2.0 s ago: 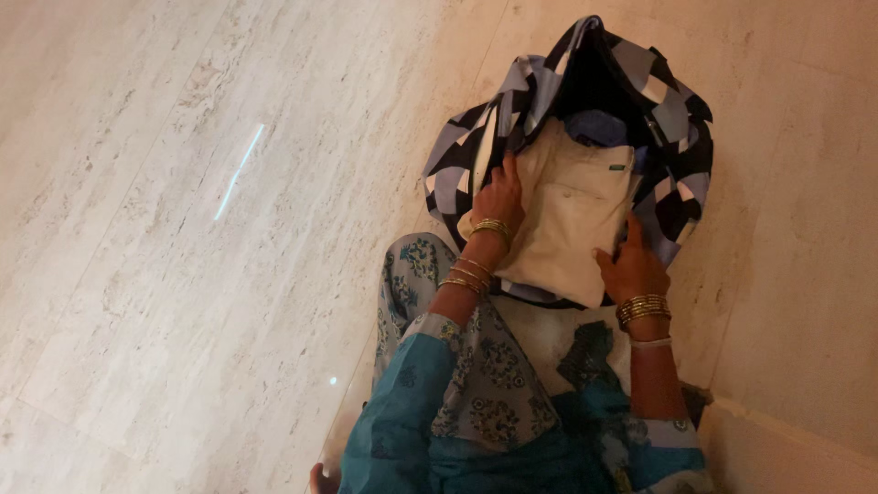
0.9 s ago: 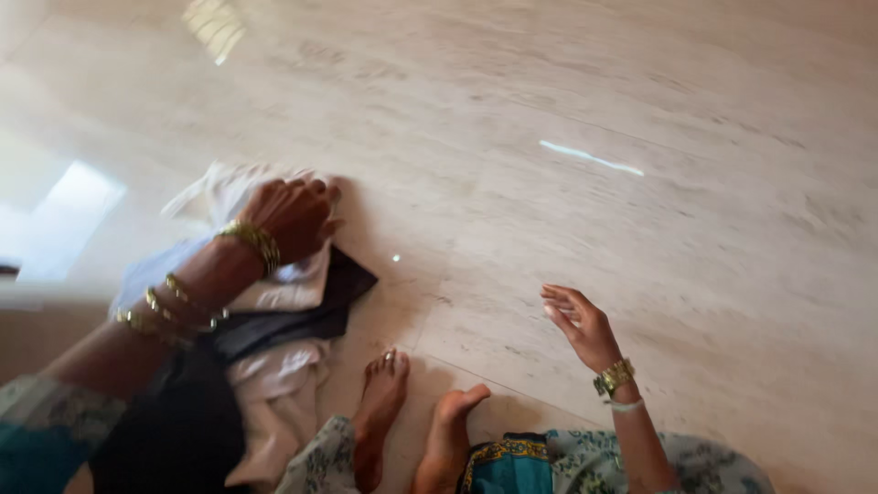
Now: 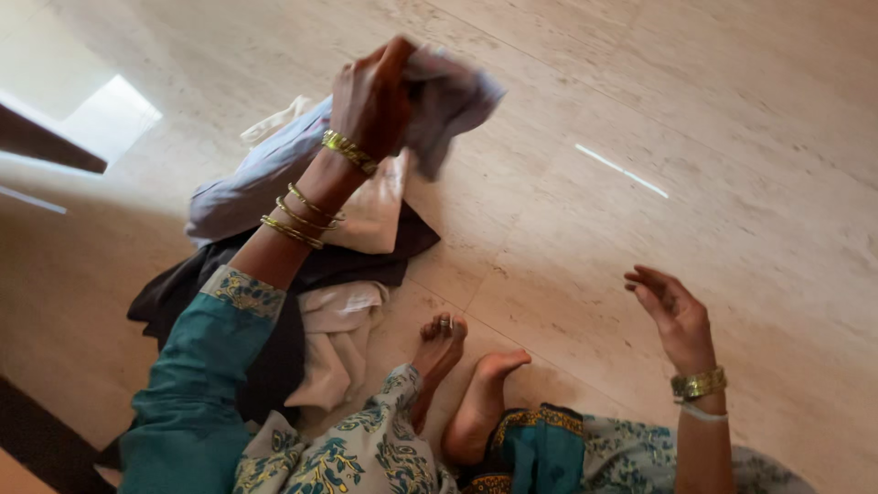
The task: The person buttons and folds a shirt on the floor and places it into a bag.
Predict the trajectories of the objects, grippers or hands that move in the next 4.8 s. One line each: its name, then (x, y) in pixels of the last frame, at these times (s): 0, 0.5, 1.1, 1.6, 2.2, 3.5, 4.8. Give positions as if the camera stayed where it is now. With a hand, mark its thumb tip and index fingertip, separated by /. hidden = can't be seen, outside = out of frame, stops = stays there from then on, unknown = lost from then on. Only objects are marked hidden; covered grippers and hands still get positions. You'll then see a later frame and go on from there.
light blue striped shirt: (350, 137) (738, 252) (708, 292) (713, 281) (663, 266) (675, 278) (673, 276)
left hand: (409, 71)/(411, 57) (751, 287)/(841, 266) (806, 317)/(854, 300) (696, 312)/(696, 299) (688, 323)/(684, 310) (664, 324)/(688, 331) (701, 319)/(699, 310)
right hand: (641, 290)/(638, 268) (831, 279)/(821, 260) (805, 328)/(809, 302) (722, 319)/(729, 316) (697, 317)/(693, 311) (671, 314)/(664, 308) (696, 330)/(704, 319)

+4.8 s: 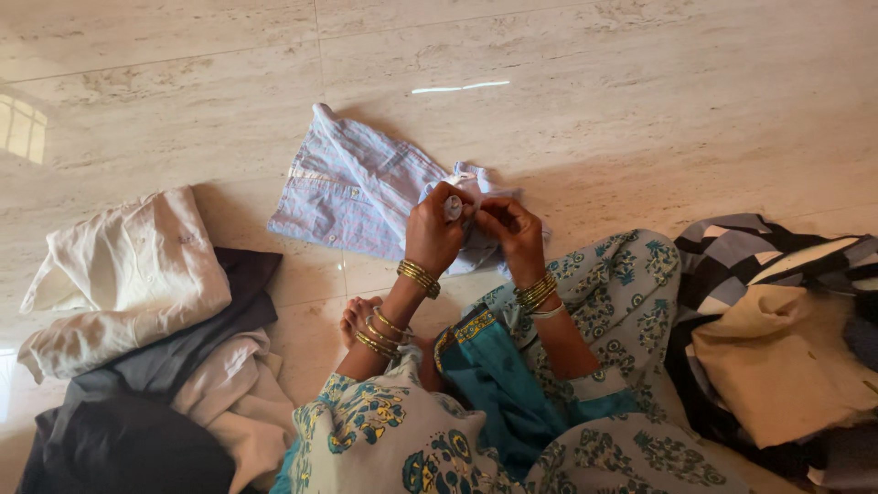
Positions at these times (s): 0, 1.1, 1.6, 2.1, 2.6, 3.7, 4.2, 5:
light blue striped shirt: (391, 192) (419, 234) (455, 236) (482, 147) (468, 201) (464, 182) (465, 184) (504, 149)
left hand: (470, 206)/(463, 201) (500, 179)/(497, 174) (456, 181)/(459, 178) (453, 89)/(450, 87) (439, 160)/(443, 171) (469, 200)/(465, 198) (468, 222)/(467, 212) (486, 88)/(468, 89)
right hand: (483, 216)/(483, 204) (509, 175)/(512, 172) (550, 164)/(542, 166) (540, 4)/(542, 2) (469, 185)/(469, 191) (481, 192)/(476, 192) (477, 204)/(476, 206) outside

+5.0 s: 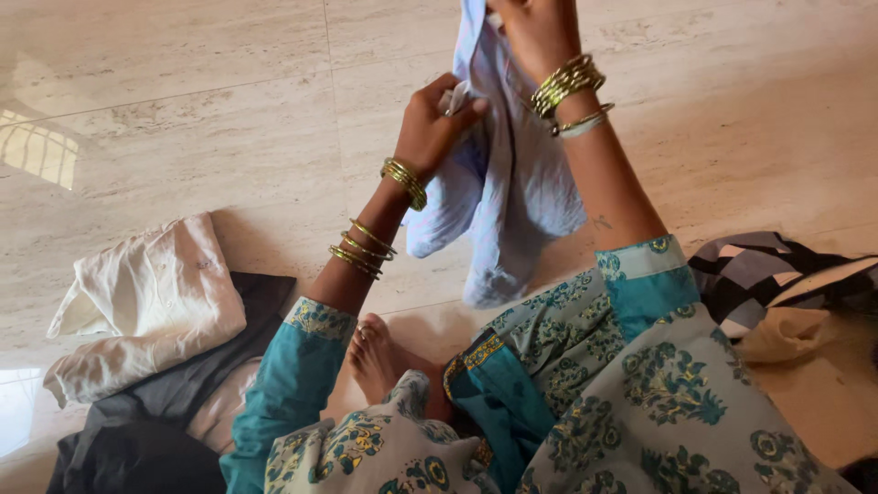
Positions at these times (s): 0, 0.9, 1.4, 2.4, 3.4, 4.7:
light blue striped shirt: (501, 165) (468, 201) (487, 212) (437, 226) (440, 243) (438, 241)
left hand: (481, 108)/(464, 110) (465, 213)/(463, 213) (473, 193)/(474, 191) (426, 252)/(431, 244) (442, 254)/(439, 255) (455, 244)/(451, 247)
right hand: outside (479, 215)/(484, 213) (549, 163)/(543, 166) (530, 225)/(523, 212) (445, 217)/(454, 208) (459, 249)/(461, 248)

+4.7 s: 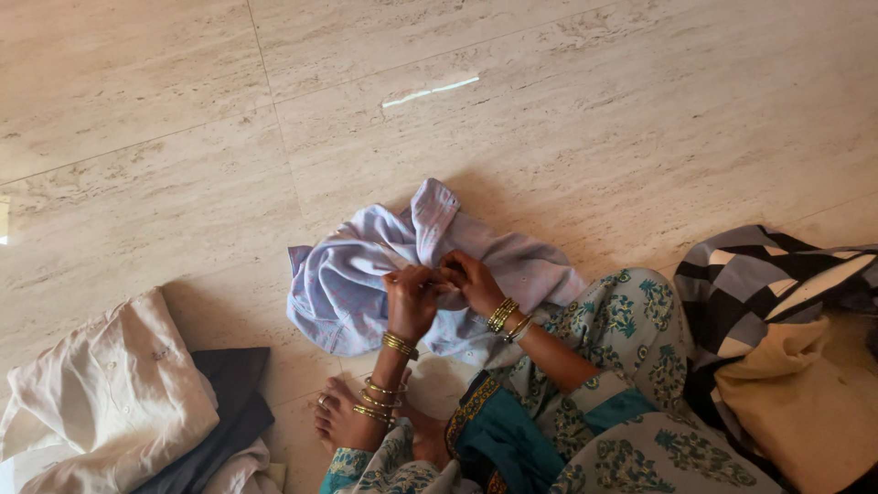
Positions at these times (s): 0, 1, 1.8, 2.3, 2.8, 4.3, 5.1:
light blue striped shirt: (418, 272) (428, 274) (425, 272) (421, 279) (424, 273) (384, 274) (425, 273)
left hand: (440, 279)/(436, 284) (457, 266)/(452, 260) (460, 274)/(452, 280) (460, 289)/(457, 289) (487, 302)/(483, 301) (463, 239)/(464, 247) (391, 236)/(426, 249)
right hand: (442, 274)/(444, 272) (464, 288)/(477, 268) (466, 276)/(475, 271) (467, 293)/(469, 289) (489, 260)/(498, 257) (472, 237)/(483, 228) (546, 192)/(554, 187)

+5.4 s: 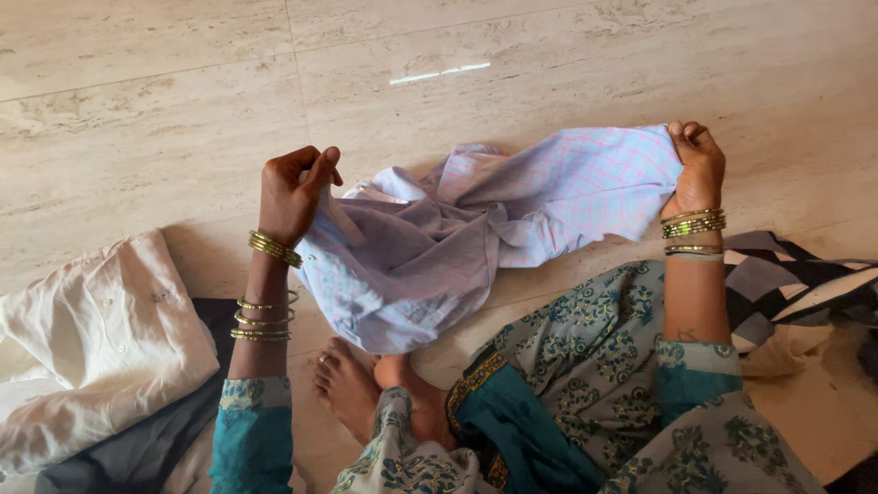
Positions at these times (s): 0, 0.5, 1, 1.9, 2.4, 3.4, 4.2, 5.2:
light blue striped shirt: (466, 233) (425, 251) (433, 107) (511, 143) (450, 176) (445, 180) (453, 184) (460, 176)
left hand: (334, 152)/(334, 183) (373, 252)/(374, 245) (322, 153)/(319, 107) (315, 62)/(325, 68) (462, 281)/(445, 239) (430, 245)/(424, 237) (457, 252)/(456, 247) (476, 272)/(472, 266)
right hand: (676, 124)/(684, 132) (469, 220)/(489, 190) (548, 169)/(586, 130) (664, 250)/(677, 190) (541, 258)/(536, 248) (567, 222)/(556, 203) (528, 238)/(529, 240) (491, 268)/(493, 261)

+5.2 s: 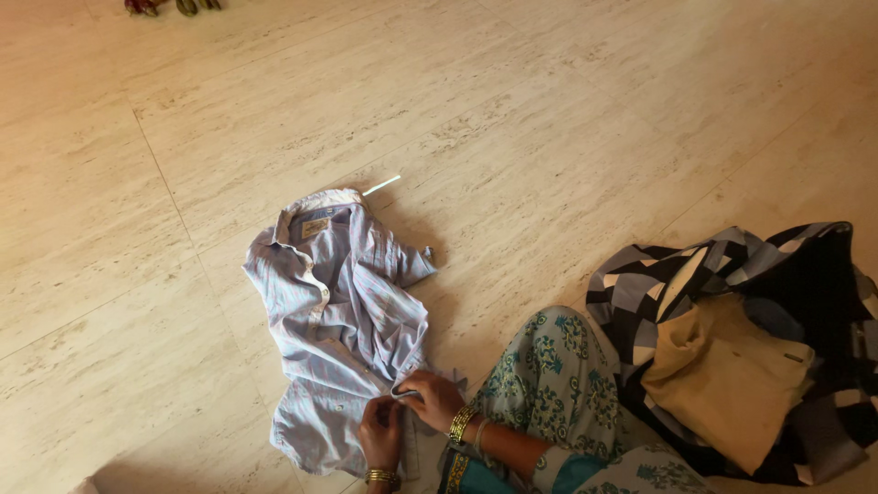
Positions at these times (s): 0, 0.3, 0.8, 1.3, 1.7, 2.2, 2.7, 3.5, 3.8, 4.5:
left hand: (397, 405)/(392, 400) (392, 401)/(386, 397) (391, 399)/(387, 397) (387, 402)/(385, 399) (383, 390)/(380, 390) (390, 400)/(388, 398) (386, 397)/(385, 393) (382, 400)/(370, 395) (381, 401)/(371, 401) (378, 401)/(364, 406)

